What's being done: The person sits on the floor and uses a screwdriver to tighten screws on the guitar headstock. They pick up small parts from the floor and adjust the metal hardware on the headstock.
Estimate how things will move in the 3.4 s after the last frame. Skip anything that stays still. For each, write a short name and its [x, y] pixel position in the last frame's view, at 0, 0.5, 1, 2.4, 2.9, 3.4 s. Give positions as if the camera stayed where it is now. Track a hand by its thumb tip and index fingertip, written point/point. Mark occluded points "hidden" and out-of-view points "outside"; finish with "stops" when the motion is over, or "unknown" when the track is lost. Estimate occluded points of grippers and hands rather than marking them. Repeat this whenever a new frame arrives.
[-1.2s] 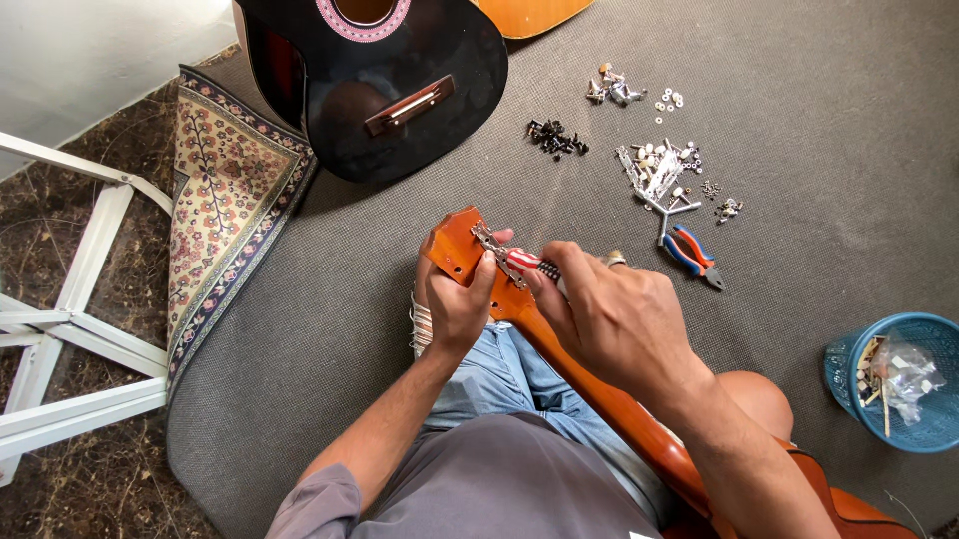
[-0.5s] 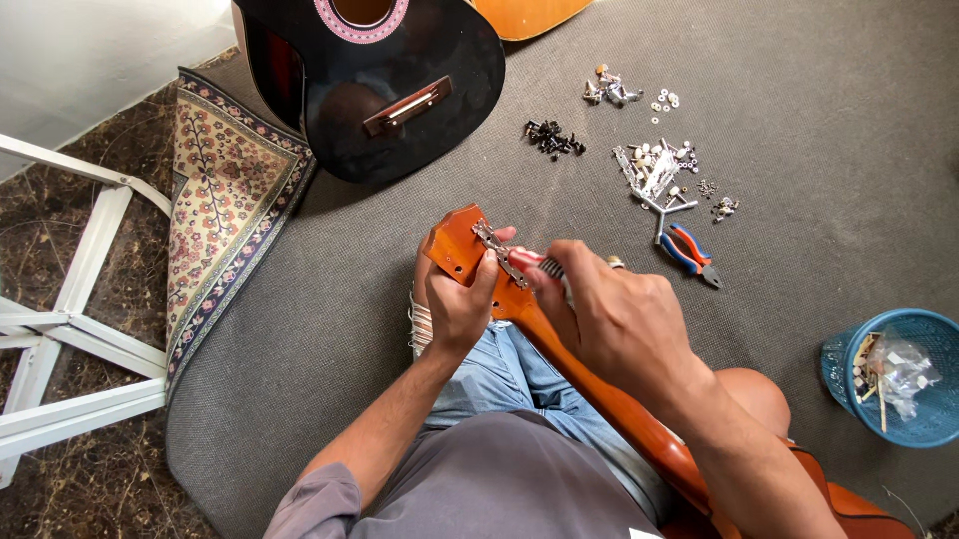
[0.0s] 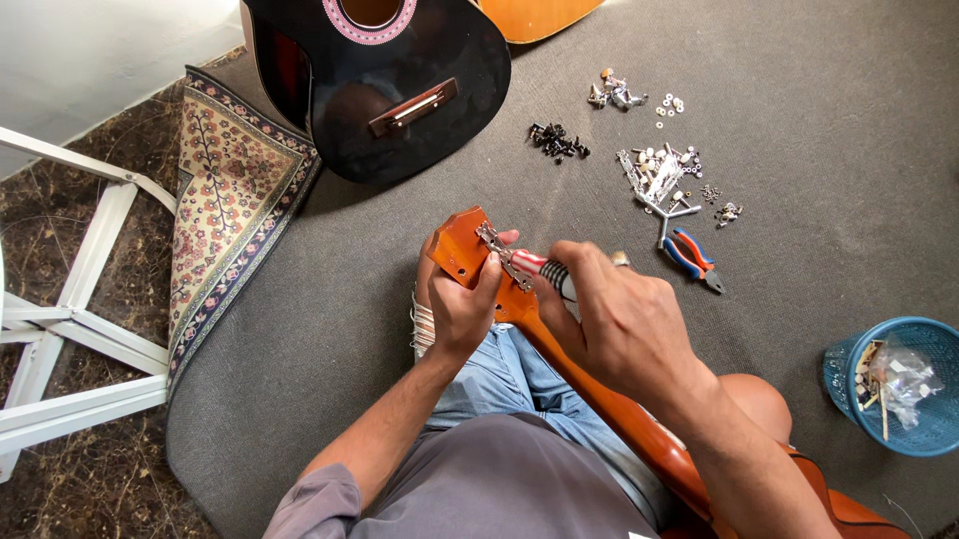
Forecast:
right hand: [538, 293]/[549, 253] [539, 284]/[555, 235] [544, 280]/[561, 266] [540, 293]/[549, 263] [543, 292]/[565, 279] [540, 295]/[566, 273]

